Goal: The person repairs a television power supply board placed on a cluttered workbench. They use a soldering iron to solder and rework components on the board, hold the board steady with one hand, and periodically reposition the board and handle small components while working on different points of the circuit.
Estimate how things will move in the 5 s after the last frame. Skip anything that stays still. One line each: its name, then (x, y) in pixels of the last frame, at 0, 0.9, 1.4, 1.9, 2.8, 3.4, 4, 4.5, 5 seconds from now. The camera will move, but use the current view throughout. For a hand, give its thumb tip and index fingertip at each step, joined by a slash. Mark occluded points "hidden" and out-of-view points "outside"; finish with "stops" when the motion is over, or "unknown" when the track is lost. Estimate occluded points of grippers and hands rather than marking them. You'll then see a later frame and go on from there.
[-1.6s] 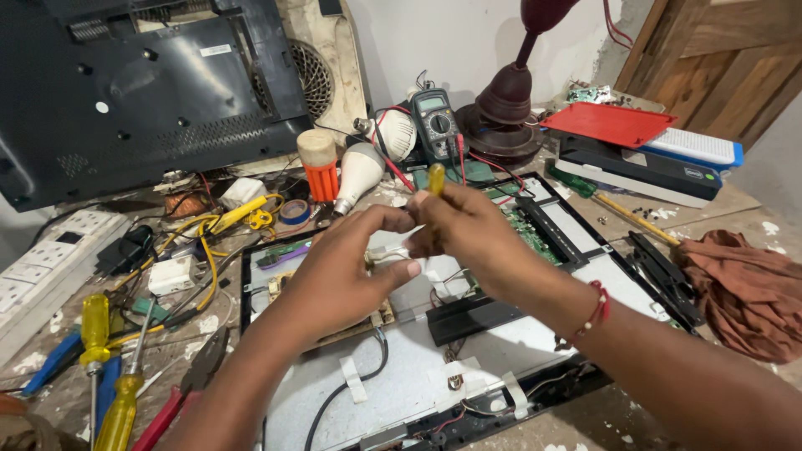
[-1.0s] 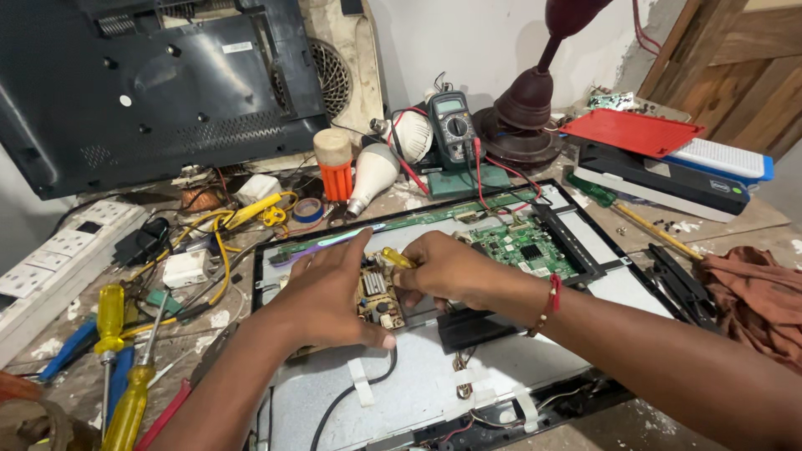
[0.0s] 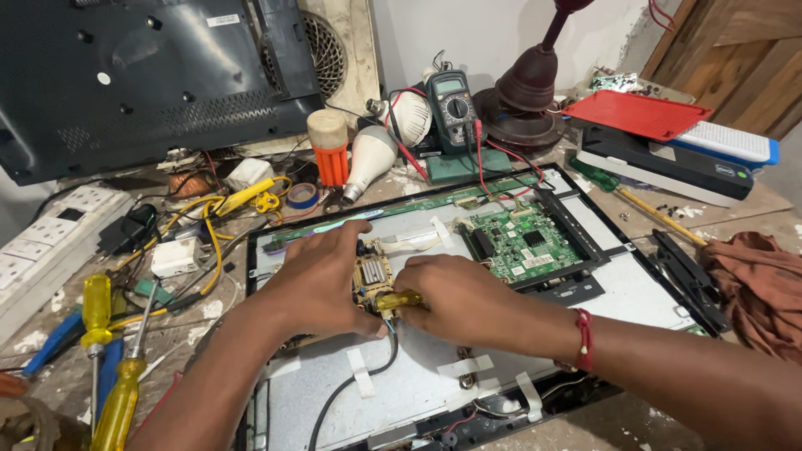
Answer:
small yellow-handled screwdriver: (403, 299) (395, 301) (397, 304) (424, 280) (394, 309) (396, 304) (400, 308) (410, 309) (426, 324)
left hand: (374, 339)/(361, 220) (371, 336)/(357, 237) (368, 337)/(355, 242) (370, 339)/(355, 246) (371, 340)/(357, 248) (371, 340)/(354, 248) (372, 343)/(355, 251) (373, 343)/(354, 249) (401, 366)/(364, 244)
right hand: (409, 317)/(407, 298) (404, 323)/(406, 297) (406, 322)/(404, 298) (423, 297)/(430, 284) (409, 321)/(402, 300) (405, 318)/(402, 299) (403, 325)/(401, 304) (423, 323)/(410, 303) (432, 337)/(410, 322)

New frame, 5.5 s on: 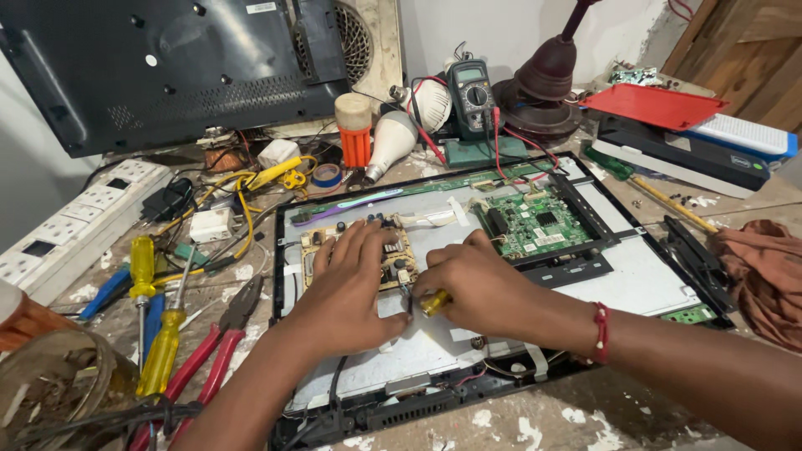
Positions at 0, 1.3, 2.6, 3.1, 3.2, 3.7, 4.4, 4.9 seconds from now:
small yellow-handled screwdriver: (436, 301) (422, 298) (462, 272) (487, 247) (491, 244) (478, 188) (479, 146) (476, 154)
tiny metal screw: hidden hidden hidden hidden hidden (414, 209) (395, 167) (394, 172)
left hand: (402, 325)/(389, 232) (370, 313)/(361, 205) (398, 314)/(399, 303) (397, 307)/(396, 296) (390, 295)/(389, 287) (408, 220)/(403, 207) (390, 175)/(384, 161) (389, 181)/(384, 165)
right hand: (450, 312)/(424, 304) (425, 316)/(411, 300) (463, 284)/(441, 265) (477, 257)/(466, 238) (471, 247)/(467, 235) (421, 204)/(420, 210) (502, 133)/(486, 138) (480, 158)/(480, 143)

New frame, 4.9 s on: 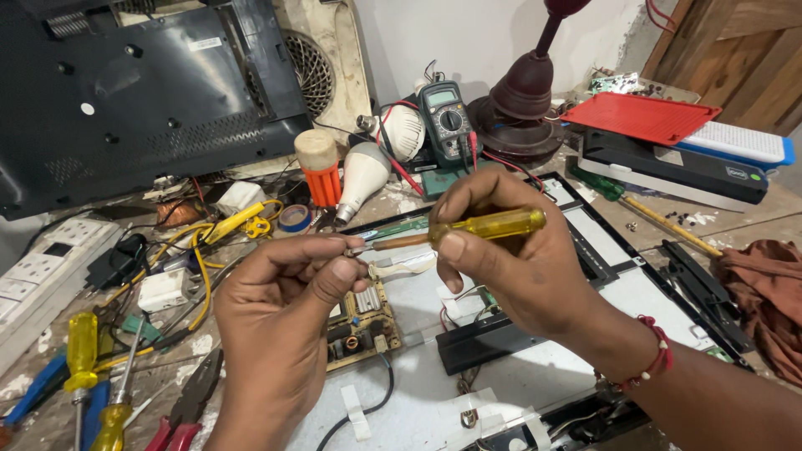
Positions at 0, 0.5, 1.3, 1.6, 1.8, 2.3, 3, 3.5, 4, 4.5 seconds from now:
small yellow-handled screwdriver: (449, 233) (442, 253) (439, 253) (442, 255) (443, 257) (446, 267) (444, 234) (437, 234) (434, 245) (345, 299)
tiny metal screw: (352, 252) (351, 259) (350, 263) (352, 264) (354, 266) (359, 274) hidden hidden hidden hidden
left hand: (347, 265)/(339, 244) (346, 267)/(338, 249) (343, 270)/(332, 259) (343, 271)/(336, 259) (345, 273)/(338, 259) (351, 278)/(344, 267) (355, 267)/(350, 250) (364, 281)/(348, 242) (374, 281)/(365, 250) (323, 280)/(334, 285)
right hand: (453, 243)/(453, 216) (438, 278)/(443, 251) (438, 278)/(437, 244) (435, 279)/(438, 252) (441, 282)/(440, 257) (446, 286)/(435, 267) (441, 257)/(433, 234) (439, 251)/(433, 227) (437, 258)/(428, 241) (402, 327)/(400, 309)

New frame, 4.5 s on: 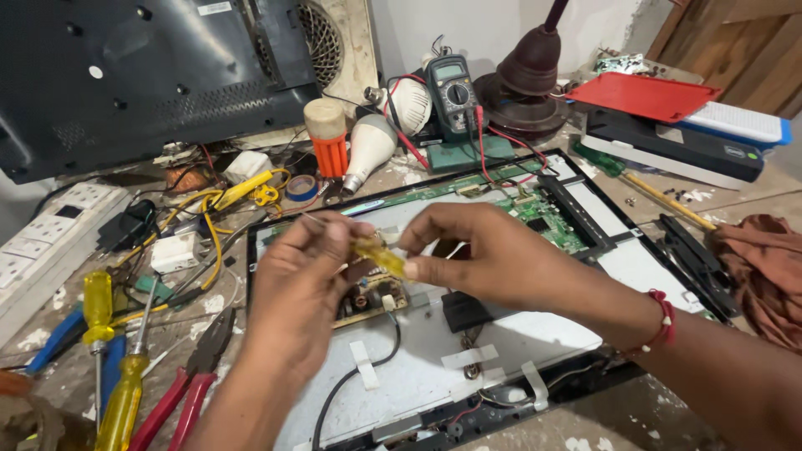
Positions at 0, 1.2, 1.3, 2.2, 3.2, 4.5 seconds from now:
small yellow-handled screwdriver: (361, 247) (321, 319) (336, 291) (327, 285) (307, 270) (308, 274)
left hand: (341, 227)/(350, 234) (361, 275)/(357, 295) (374, 270)/(371, 281) (359, 269)/(361, 251) (337, 258)/(340, 252) (336, 270)/(340, 264)
right hand: (413, 274)/(411, 260) (402, 284)/(403, 287) (399, 271)/(397, 278) (378, 260)/(378, 266) (409, 291)/(399, 283) (418, 303)/(393, 290)

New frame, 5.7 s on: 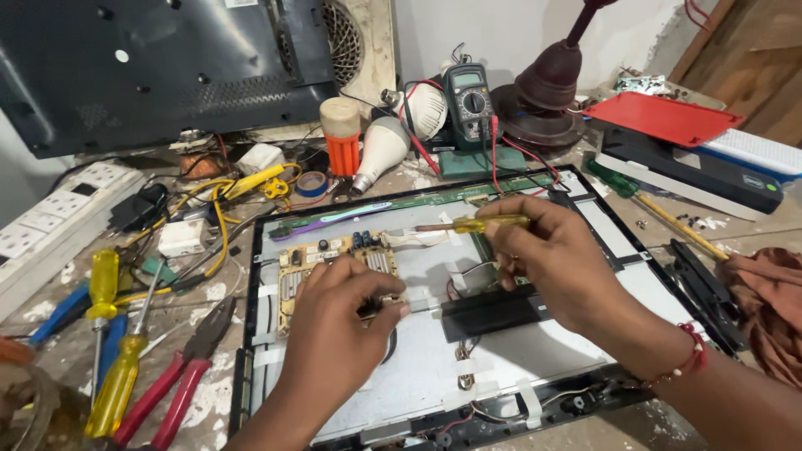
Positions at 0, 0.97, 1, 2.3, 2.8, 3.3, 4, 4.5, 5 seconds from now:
small yellow-handled screwdriver: (464, 225) (456, 276) (456, 276) (453, 281) (444, 279) (432, 261) (420, 260) (411, 263) (410, 271)
left hand: (403, 311)/(398, 291) (402, 314)/(406, 300) (403, 314)/(406, 300) (403, 318)/(403, 305) (403, 318)/(403, 300) (416, 299)/(413, 286) (409, 295)/(406, 284) (403, 300)/(402, 286) (348, 271)/(357, 258)
right hand: (491, 232)/(479, 221) (466, 285)/(460, 273) (464, 285)/(458, 273) (461, 291)/(457, 277) (449, 286)/(457, 269) (422, 276)/(445, 255) (412, 274)/(418, 248) (405, 280)/(402, 243) (410, 275)/(396, 245)

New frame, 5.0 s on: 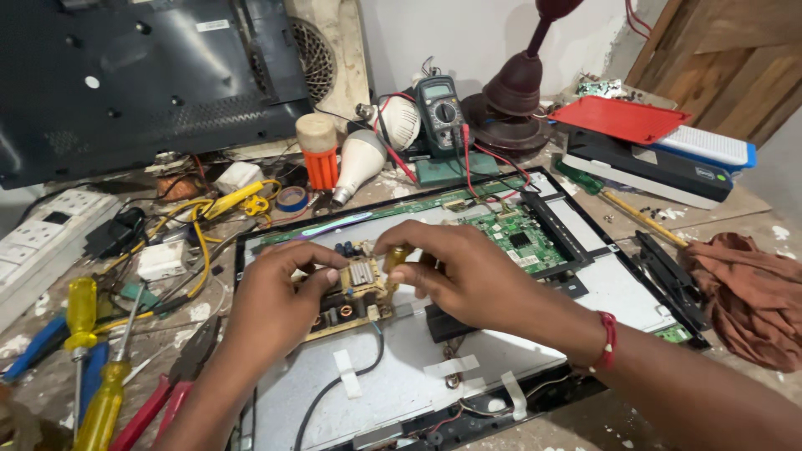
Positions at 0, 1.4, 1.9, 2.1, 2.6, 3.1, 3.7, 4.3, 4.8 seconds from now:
small yellow-handled screwdriver: (393, 272) (373, 281) (378, 270) (387, 265) (400, 251) (407, 245) (407, 242) (397, 244) (400, 237)
left hand: (334, 278)/(342, 264) (311, 288)/(307, 279) (313, 284)/(310, 276) (315, 283)/(312, 273) (319, 276)/(317, 265) stops
right hand: (394, 275)/(379, 249) (379, 276)/(348, 224) (386, 269)/(352, 222) (392, 263)/(364, 221) (398, 255)/(374, 221) (411, 253)/(380, 221) (407, 252)/(379, 228) (402, 257)/(368, 225) (402, 251)/(375, 219)

